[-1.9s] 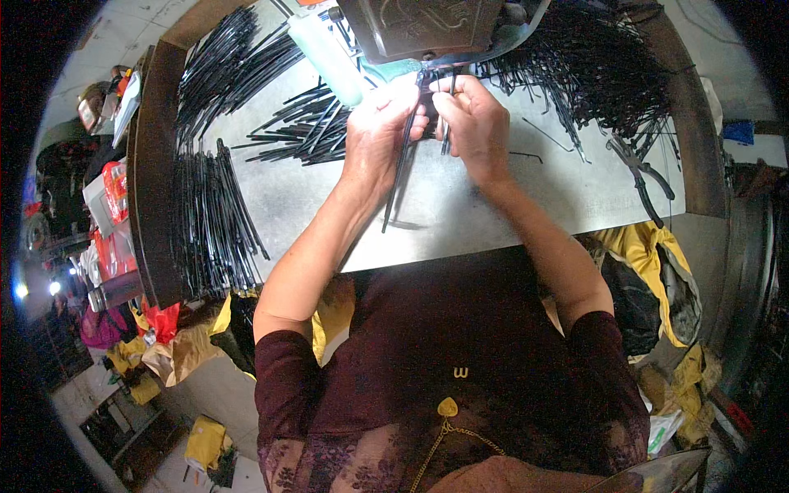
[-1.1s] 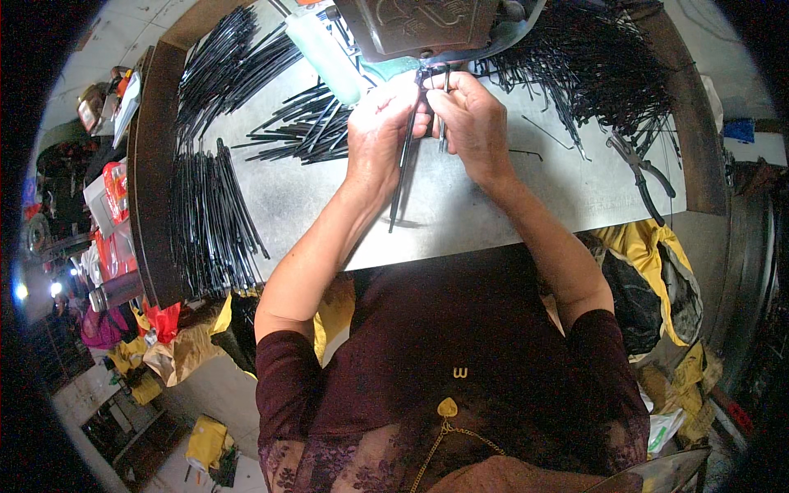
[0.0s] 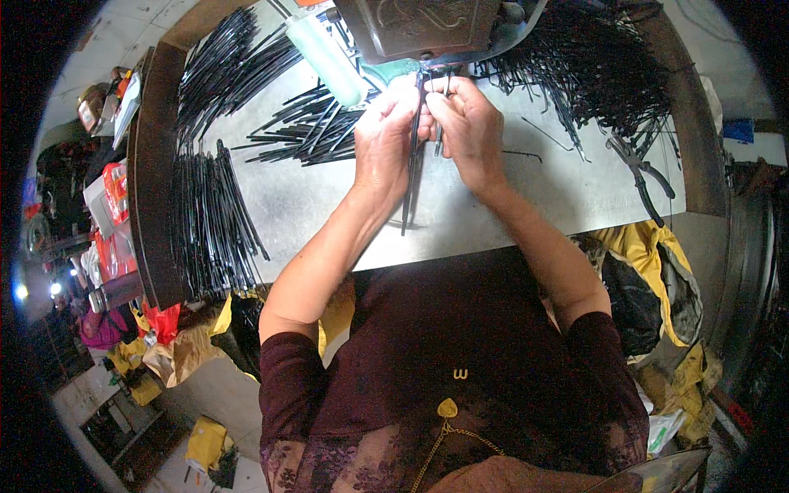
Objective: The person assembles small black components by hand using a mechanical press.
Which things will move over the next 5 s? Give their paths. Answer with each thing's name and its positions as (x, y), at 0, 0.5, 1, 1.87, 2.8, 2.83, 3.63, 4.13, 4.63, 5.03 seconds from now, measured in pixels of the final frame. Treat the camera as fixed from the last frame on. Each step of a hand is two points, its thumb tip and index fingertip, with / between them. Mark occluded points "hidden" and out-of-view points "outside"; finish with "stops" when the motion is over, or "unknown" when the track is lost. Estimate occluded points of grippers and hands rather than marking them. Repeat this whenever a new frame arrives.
long black umbrella rib: (412, 160) (398, 156) (420, 156) (390, 119) (379, 87) stops
short black strut with hook: (443, 113) (450, 111) (447, 101) (470, 105) (474, 77) (473, 77) (470, 82) (479, 82) stops
left hand: (414, 97)/(423, 89) (410, 92)/(415, 89) (412, 124)/(414, 110) (361, 138)/(361, 129) (387, 81)/(387, 80) (387, 81)/(388, 80) (383, 82)/(390, 81) (389, 85)/(390, 84) (385, 84)/(386, 82) (388, 83)/(394, 82)
right hand: (436, 96)/(430, 100) (437, 92)/(439, 99) (434, 95)/(430, 99) (470, 113)/(464, 107) (489, 74)/(470, 71) (490, 74)/(471, 71) (479, 77)/(466, 75) (491, 76)/(477, 75) stops

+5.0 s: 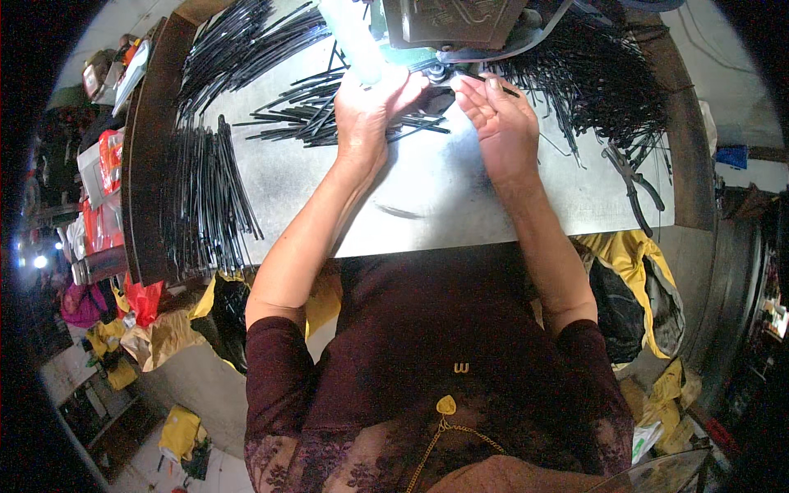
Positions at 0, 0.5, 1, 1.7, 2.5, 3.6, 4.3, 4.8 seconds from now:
long black umbrella rib: (394, 74) (393, 72) (400, 71) (399, 96) (406, 155) (403, 154) (390, 152) (434, 161)
long thin black rod: hidden hidden hidden hidden (490, 103) (469, 165) (487, 153) (481, 163)
left hand: (400, 73)/(405, 73) (400, 69)/(401, 65) (405, 70)/(402, 66) (349, 65)/(356, 60) (421, 90)/(416, 83) (428, 80)/(428, 74) (428, 78)/(427, 77) (437, 87)/(436, 88)
right hand: (497, 81)/(482, 76) (497, 78)/(483, 78) (504, 67)/(482, 69) (579, 113)/(576, 102) (493, 113)/(497, 105) (445, 79)/(441, 88) (442, 75)/(438, 88) (457, 91)/(444, 96)

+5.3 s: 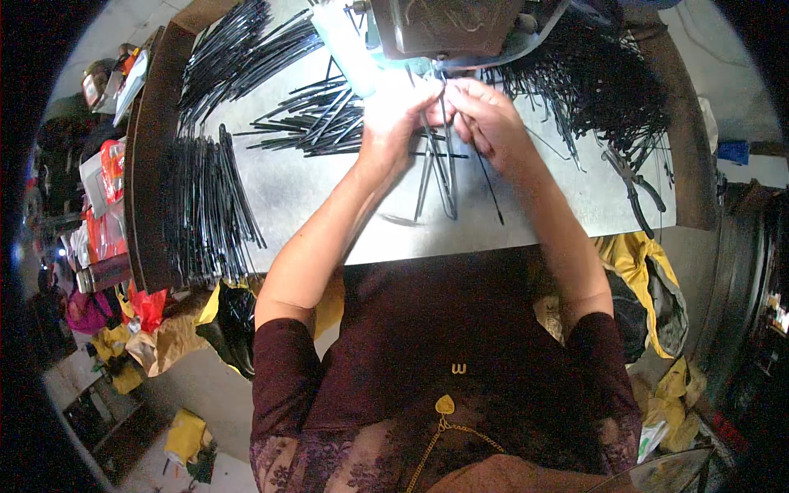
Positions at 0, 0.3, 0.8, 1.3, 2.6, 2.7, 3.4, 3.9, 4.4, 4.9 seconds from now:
long black umbrella rib: (435, 154) (440, 154) (436, 156) (401, 162) hidden hidden hidden hidden hidden hidden
long thin black rod: (480, 158) (481, 158) (498, 151) (425, 154) hidden hidden hidden hidden hidden hidden
short black strut: hidden hidden hidden hidden hidden hidden (391, 116) (439, 127) (415, 150) (393, 173)
thin hooked wire: (547, 145) (547, 145) (547, 145) (547, 145) (547, 145) (547, 145) (473, 124) (464, 131) (485, 133) (488, 140)
short black strut: hidden hidden hidden hidden hidden hidden hidden hidden (406, 173) (405, 192)
left hand: (439, 88)/(427, 88) (435, 88)/(426, 88) (430, 87)/(431, 90) (403, 99)/(402, 93) (391, 143)/(390, 132) (392, 139)/(388, 130) (409, 134)/(409, 120) (434, 140)/(432, 117) (392, 183)/(392, 167) (377, 170)/(375, 160)
right hand: (451, 89)/(436, 101) (453, 86)/(437, 90) (447, 86)/(442, 105) (430, 110)/(422, 128) (545, 143)/(548, 140) (547, 143)/(551, 140) (476, 136)/(469, 121) (456, 138)/(456, 124) (490, 139)/(479, 131) (494, 146)/(483, 140)

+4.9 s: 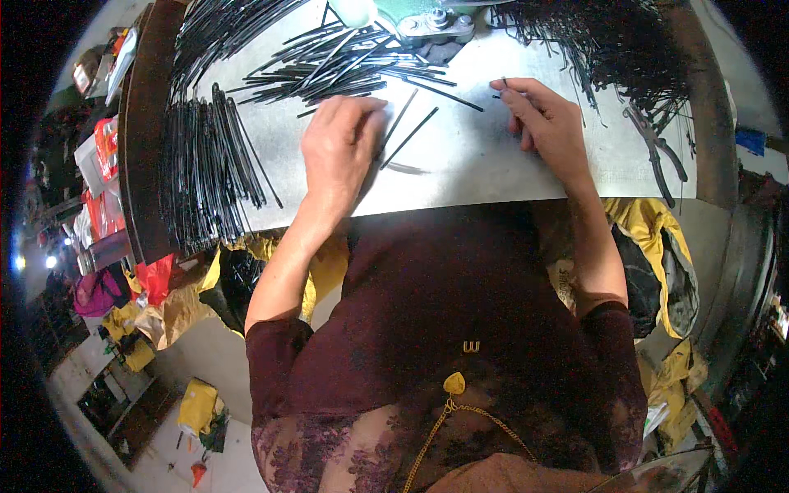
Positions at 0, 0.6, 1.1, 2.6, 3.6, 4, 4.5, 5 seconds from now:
short black strut: (397, 121) (404, 105) (385, 82) (417, 35) (422, 36) (429, 35) (434, 34) (435, 26)
thin hooked wire: (503, 86) hidden hidden (438, 36) (448, 35) stops
left hand: (379, 118)/(377, 107) (396, 104)/(388, 94) (361, 55)/(370, 44) (415, 33)/(415, 27) (425, 32)/(428, 26) (429, 37)/(436, 33) stops
right hand: (510, 95)/(497, 88) (443, 110)/(448, 103) (461, 106)/(455, 84) (458, 47)/(455, 36) (458, 43)/(455, 39) (457, 52)/(451, 49) (458, 48)/(449, 48) (455, 48)/(445, 55)

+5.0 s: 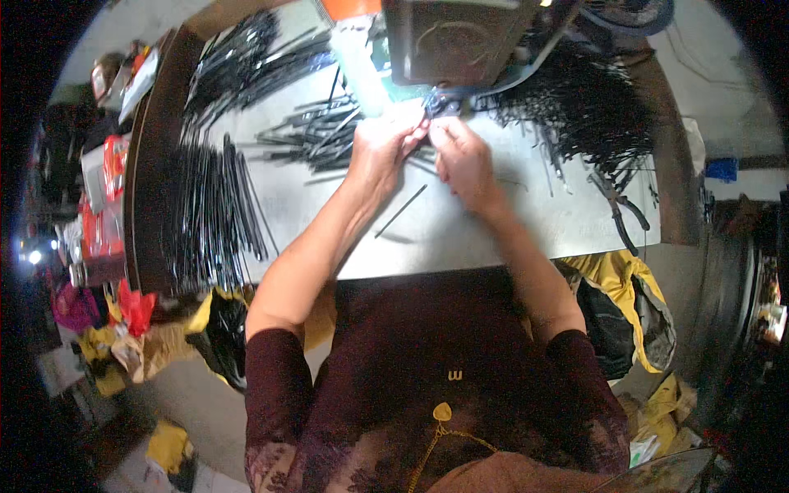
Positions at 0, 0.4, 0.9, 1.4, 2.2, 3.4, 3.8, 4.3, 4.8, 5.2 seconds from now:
short black strut: (420, 111) (410, 116) (410, 122) (407, 121) (409, 115) (409, 112) (406, 111) (404, 116) (410, 147) (433, 174)
thin hooked wire: (434, 118) (425, 119) (425, 125) (420, 134) (428, 117) (426, 120) (422, 119) hidden hidden hidden
left hand: (415, 117)/(420, 113) (407, 120)/(409, 112) (411, 120)/(413, 113) (411, 116)/(412, 115) (414, 118)/(414, 112) (411, 116)/(409, 107) (410, 113)/(409, 103) (402, 121)/(404, 120) (412, 155)/(411, 145) (403, 138)/(407, 132)
right hand: (436, 132)/(428, 137) (434, 128)/(425, 135) (435, 130)/(426, 139) (429, 140)/(419, 143) (442, 126)/(430, 128) (441, 128)/(425, 134) (440, 124)/(423, 132) (443, 134)/(423, 144) (436, 169)/(434, 161) (467, 171)/(456, 150)

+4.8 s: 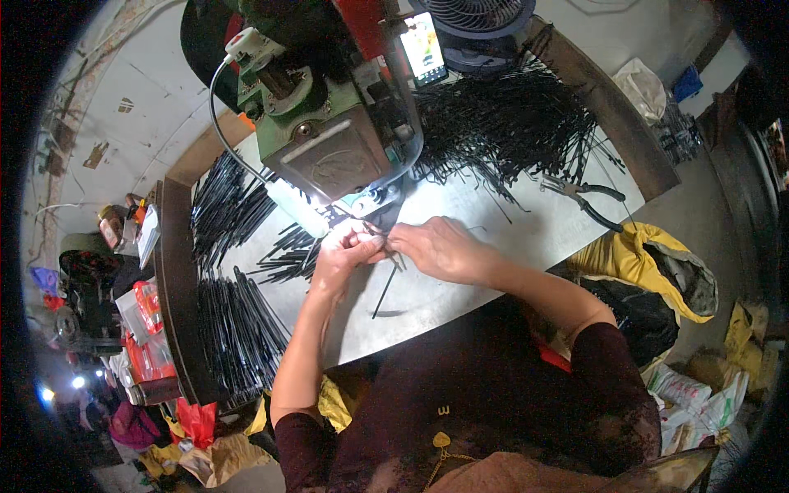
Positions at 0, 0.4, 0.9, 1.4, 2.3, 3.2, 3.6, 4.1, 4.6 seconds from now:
short black strut: (374, 234) (396, 251) (432, 239) (408, 253) (409, 250) (400, 212) stops
thin hooked wire: hidden hidden (427, 214) (413, 262) (420, 245) hidden hidden (382, 197) (385, 197)
long black umbrella rib: hidden hidden hidden hidden (252, 198) (367, 265) (375, 263) stops
left hand: (378, 240)/(376, 232) (362, 231)/(365, 224) (356, 282)/(348, 268) (248, 329)/(248, 323) (263, 202)/(260, 198) (360, 222)/(358, 206) (366, 217)/(366, 200) (370, 211)/(374, 194) (369, 208)/(374, 195)
right hand: (399, 245)/(398, 238) (418, 239)/(406, 225) (429, 235)/(422, 235) (432, 272)/(432, 267) (434, 260)/(439, 259) (389, 206)/(387, 219) (388, 211)/(385, 217) (385, 206)/(381, 214) (386, 206)/(379, 208)

